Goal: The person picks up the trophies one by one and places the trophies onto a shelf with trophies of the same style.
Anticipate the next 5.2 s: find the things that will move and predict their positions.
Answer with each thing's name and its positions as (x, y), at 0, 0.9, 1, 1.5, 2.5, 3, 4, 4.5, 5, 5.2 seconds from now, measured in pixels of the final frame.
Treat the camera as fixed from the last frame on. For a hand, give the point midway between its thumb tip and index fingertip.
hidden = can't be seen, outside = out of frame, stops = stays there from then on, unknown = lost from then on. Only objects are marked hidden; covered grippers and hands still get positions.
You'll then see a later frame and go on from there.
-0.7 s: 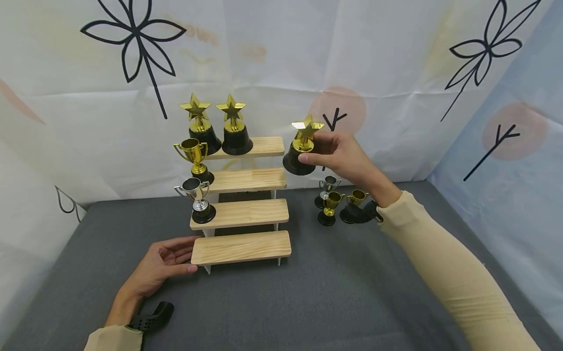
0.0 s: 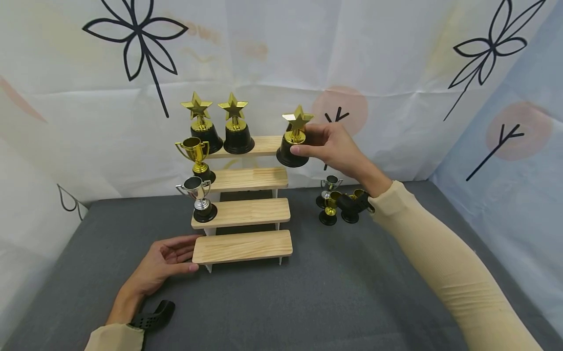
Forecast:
gold star trophy with black base: (295, 137) (283, 130) (282, 128) (277, 127) (273, 125) stops
right hand: (290, 144) (277, 134) (276, 133) (272, 129) (268, 127) unknown

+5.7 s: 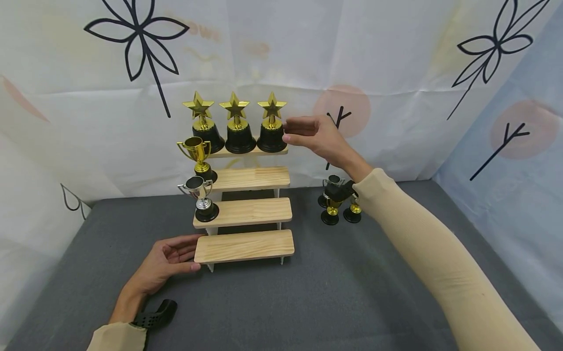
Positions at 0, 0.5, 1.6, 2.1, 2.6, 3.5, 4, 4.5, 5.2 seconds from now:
right hand: (284, 128) (294, 134) (309, 156) (313, 168) (320, 179) (335, 192) (340, 193) (347, 191) (364, 184)

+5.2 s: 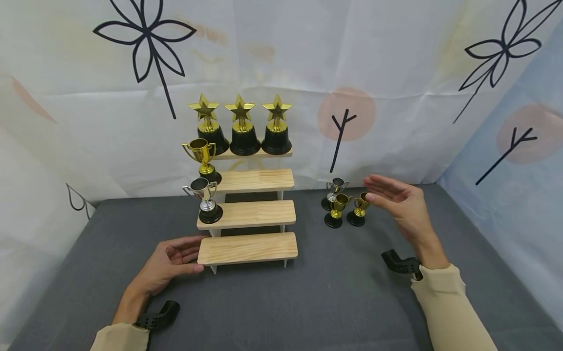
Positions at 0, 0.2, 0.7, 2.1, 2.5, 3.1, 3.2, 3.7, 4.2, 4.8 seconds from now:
gold cup trophy with black base: (360, 209) (360, 209) (360, 209) (360, 209) (361, 209) (359, 209) (360, 209) (361, 209) (363, 207) (369, 202)
right hand: (368, 187) (371, 186) (377, 185) (360, 209) (358, 211) (355, 212) (355, 212) (355, 211) (357, 211) (362, 204)

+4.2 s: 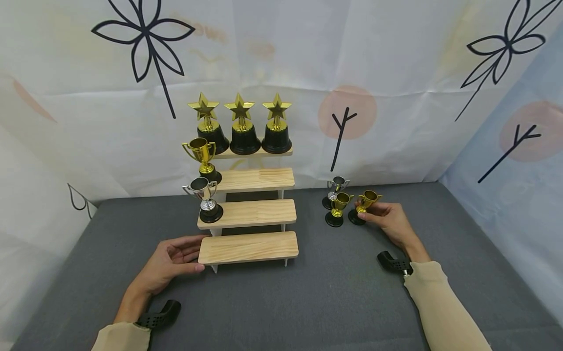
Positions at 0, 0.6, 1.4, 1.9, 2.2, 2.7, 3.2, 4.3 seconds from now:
gold cup trophy with black base: (363, 207) (369, 201) (375, 195) (377, 192) (378, 190) (376, 190) (372, 191) (351, 198)
right hand: (358, 209) (363, 203) (369, 197) (370, 195) (371, 194) (369, 193) (365, 193) (344, 204)

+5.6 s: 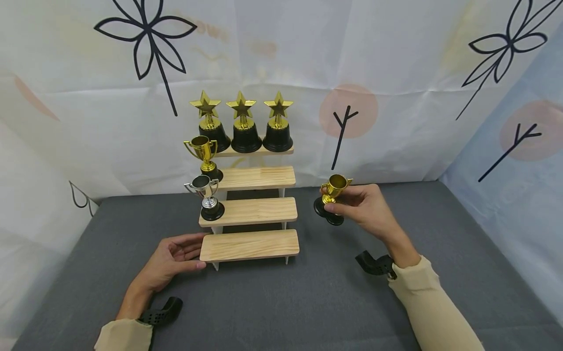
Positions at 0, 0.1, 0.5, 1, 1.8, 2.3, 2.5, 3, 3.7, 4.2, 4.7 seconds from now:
gold cup trophy with black base: (331, 194) (329, 192) (322, 185) (311, 178) (300, 167) (290, 165) (286, 163) (276, 159) (261, 159) (252, 160) (249, 161)
right hand: (324, 201) (322, 199) (314, 192) (303, 183) (293, 174) (284, 172) (280, 171) (269, 165) (256, 165) (246, 166) (243, 167)

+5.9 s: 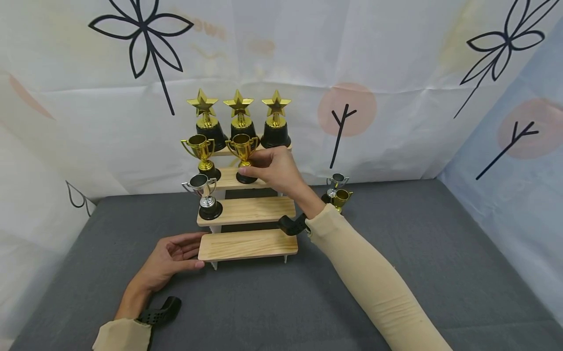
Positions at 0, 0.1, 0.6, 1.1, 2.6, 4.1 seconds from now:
right hand: (238, 166) (238, 166) (238, 166) (244, 164) (276, 172) (323, 183)

